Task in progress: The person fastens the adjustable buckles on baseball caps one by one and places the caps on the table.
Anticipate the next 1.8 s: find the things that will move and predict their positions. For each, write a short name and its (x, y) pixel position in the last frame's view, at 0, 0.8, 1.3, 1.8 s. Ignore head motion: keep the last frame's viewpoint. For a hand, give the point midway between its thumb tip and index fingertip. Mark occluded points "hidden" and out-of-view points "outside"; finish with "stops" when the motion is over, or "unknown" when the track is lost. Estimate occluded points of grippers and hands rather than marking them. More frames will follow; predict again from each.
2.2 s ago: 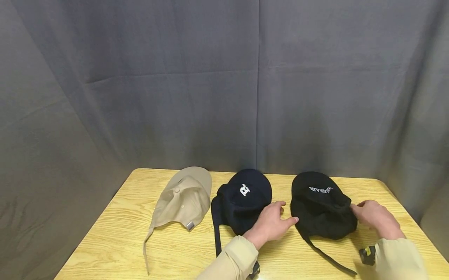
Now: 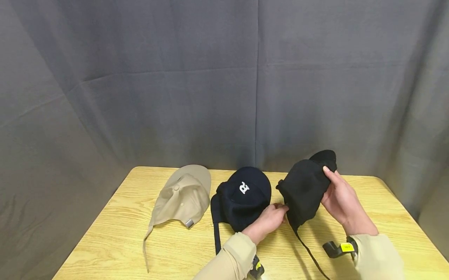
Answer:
black baseball cap with white lettering: (306, 187) (305, 181) (300, 177) hidden
left hand: (287, 206) (284, 194) (272, 180) unknown

